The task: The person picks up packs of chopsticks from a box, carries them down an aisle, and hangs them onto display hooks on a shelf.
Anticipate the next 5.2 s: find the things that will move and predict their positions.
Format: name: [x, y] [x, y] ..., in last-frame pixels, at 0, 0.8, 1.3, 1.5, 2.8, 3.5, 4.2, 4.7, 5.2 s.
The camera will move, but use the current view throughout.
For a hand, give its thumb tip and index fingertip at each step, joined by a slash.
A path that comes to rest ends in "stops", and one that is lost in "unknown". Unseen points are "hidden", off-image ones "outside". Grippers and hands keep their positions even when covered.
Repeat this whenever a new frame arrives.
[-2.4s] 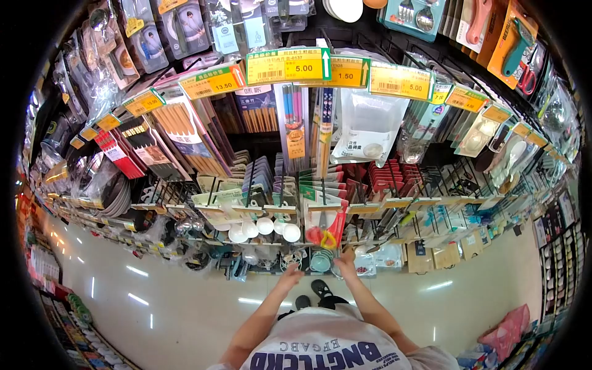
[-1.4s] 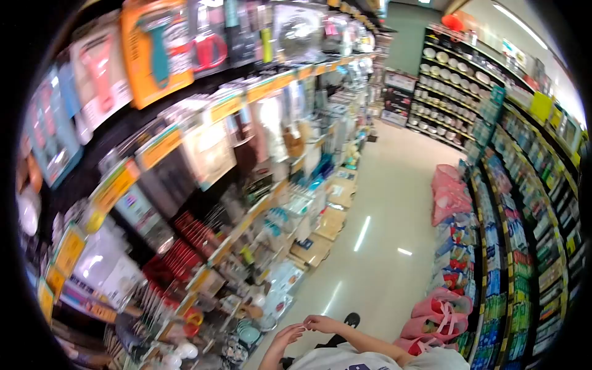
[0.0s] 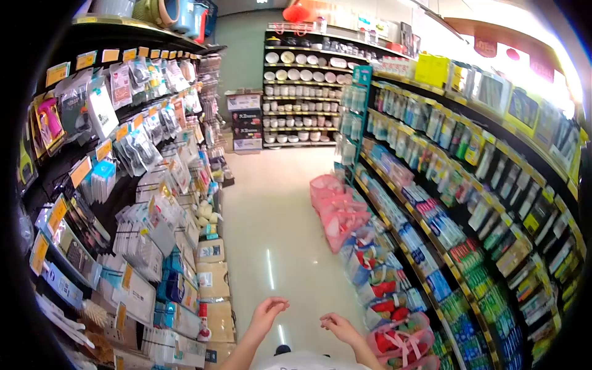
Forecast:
left hand: [283, 305]/[287, 301] [246, 237]/[249, 236] [263, 192]/[264, 192] [260, 190]/[261, 190] [227, 147]/[227, 147] [249, 129]/[249, 130] [235, 117]/[235, 118] [231, 118]/[232, 118] [238, 112]/[237, 113]
right hand: [325, 321]/[321, 319] [280, 253]/[281, 253] [294, 201]/[293, 203] [289, 196]/[288, 198] [249, 146]/[249, 149] [269, 134]/[268, 135] [252, 120]/[251, 122] [247, 121]/[246, 123] [251, 109]/[250, 111]

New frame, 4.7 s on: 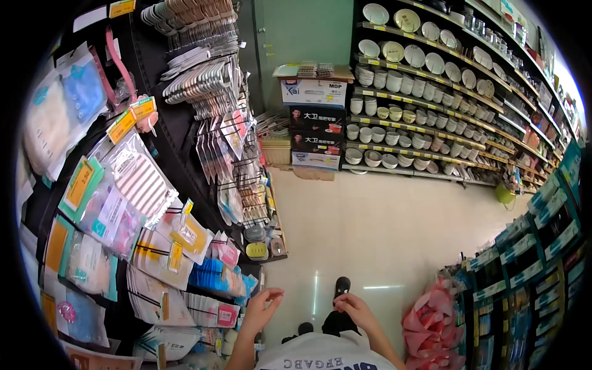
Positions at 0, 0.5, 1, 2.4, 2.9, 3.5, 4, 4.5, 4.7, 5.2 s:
left hand: [280, 298]/[281, 293] [304, 229]/[303, 226] [341, 190]/[339, 188] [294, 117]/[294, 117] [307, 96]/[306, 96] [318, 91]/[317, 91] [307, 78]/[307, 78] [303, 83]/[302, 84] [303, 81]/[303, 81] [302, 87]/[299, 86]
right hand: [340, 302]/[335, 302] [355, 216]/[351, 216] [375, 194]/[371, 196] [320, 122]/[318, 124] [329, 99]/[327, 101] [337, 97]/[335, 99] [326, 85]/[324, 86] stops

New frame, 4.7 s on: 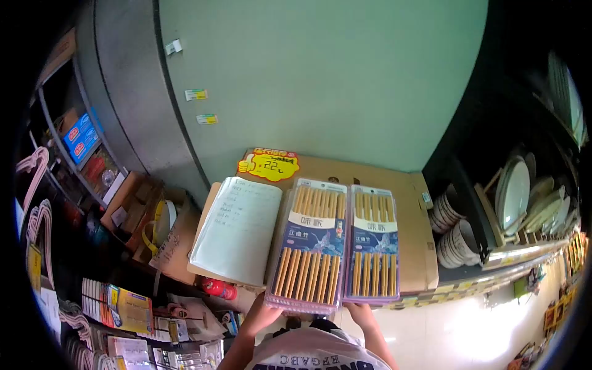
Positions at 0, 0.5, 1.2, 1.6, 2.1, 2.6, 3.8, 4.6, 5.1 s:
pack of bamboo chopsticks with blue label: [312, 241] [312, 241] [312, 241] [312, 241] [311, 260] [310, 301] hidden hidden hidden
left hand: [287, 301]/[287, 295] [282, 299]/[276, 282] [286, 310]/[289, 304] [257, 301]/[258, 285] [274, 326]/[270, 315] [336, 368]/[317, 345] unknown
right hand: [344, 302]/[340, 298] [349, 291]/[347, 284] [323, 334]/[313, 328] [333, 325]/[341, 303] [341, 334]/[342, 321] [378, 333]/[382, 313] unknown

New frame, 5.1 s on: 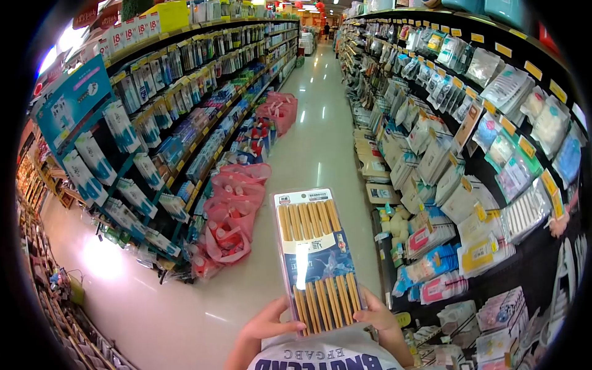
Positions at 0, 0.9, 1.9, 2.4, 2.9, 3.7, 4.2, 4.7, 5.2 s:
pack of bamboo chopsticks with blue label: [315, 261] [293, 160] [296, 112] [326, 113] [329, 94] [312, 87] [325, 73] [332, 76] [323, 62]
left hand: [304, 326]/[306, 296] [269, 175]/[275, 161] [292, 114]/[289, 112] [321, 109]/[320, 108] [316, 90]/[320, 90] [306, 82]/[306, 85] [324, 72]/[324, 72] [329, 70]/[329, 72] [317, 61]/[319, 61]
right hand: [354, 315]/[347, 284] [300, 180]/[303, 173] [315, 114]/[310, 112] [339, 114]/[337, 115] [333, 96]/[333, 97] [318, 84]/[318, 87] [334, 72]/[333, 73] [338, 73]/[338, 74] [326, 62]/[327, 64]

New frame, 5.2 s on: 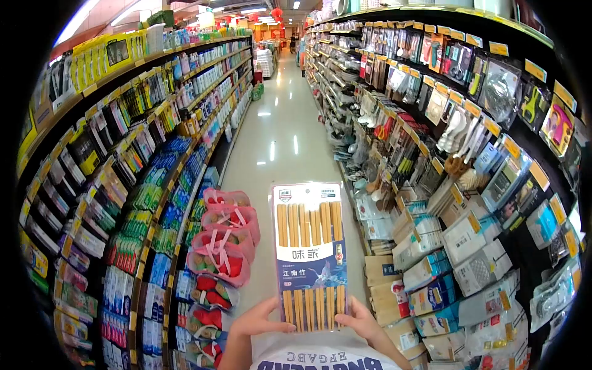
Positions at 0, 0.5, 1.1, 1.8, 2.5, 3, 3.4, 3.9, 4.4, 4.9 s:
pack of bamboo chopsticks with blue label: [311, 257] [291, 198] [329, 122] [318, 96] [292, 95] [303, 73] [315, 75] [328, 74] [336, 67] [355, 71]
left hand: [293, 329]/[297, 297] [284, 270]/[287, 251] [330, 181]/[325, 170] [314, 134]/[314, 132] [288, 122]/[289, 123] [301, 99]/[300, 98] [314, 96]/[313, 97] [322, 92]/[324, 94] [325, 82]/[329, 83] [342, 84]/[347, 86]
right hand: [335, 316]/[332, 296] [317, 262]/[316, 250] [350, 174]/[345, 168] [332, 136]/[332, 134] [303, 120]/[303, 121] [313, 98]/[311, 98] [325, 96]/[323, 97] [333, 92]/[334, 93] [336, 88]/[339, 90] [351, 88]/[354, 90]

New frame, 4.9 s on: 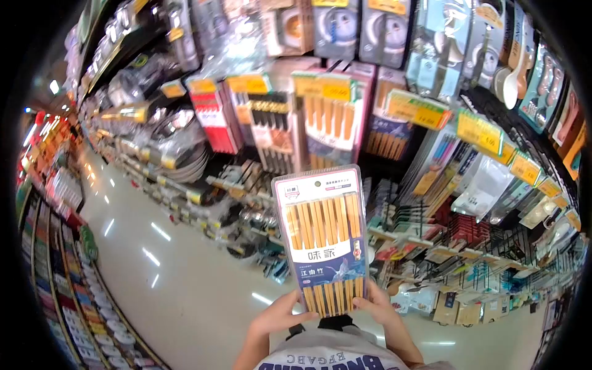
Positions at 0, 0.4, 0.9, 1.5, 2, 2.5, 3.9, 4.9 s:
pack of bamboo chopsticks with blue label: [325, 243] [363, 180] [330, 149] [326, 144] [319, 144] [317, 132] [373, 168] hidden
left hand: [317, 316]/[315, 290] [348, 257]/[346, 240] [313, 214]/[316, 205] [298, 196]/[305, 189] [288, 192]/[298, 182] [294, 183]/[302, 174] [432, 369]/[434, 369] outside
right hand: [354, 299]/[352, 283] [386, 246]/[381, 232] [351, 220]/[352, 210] [330, 212]/[337, 202] [319, 215]/[329, 205] [325, 203]/[336, 193] outside unknown

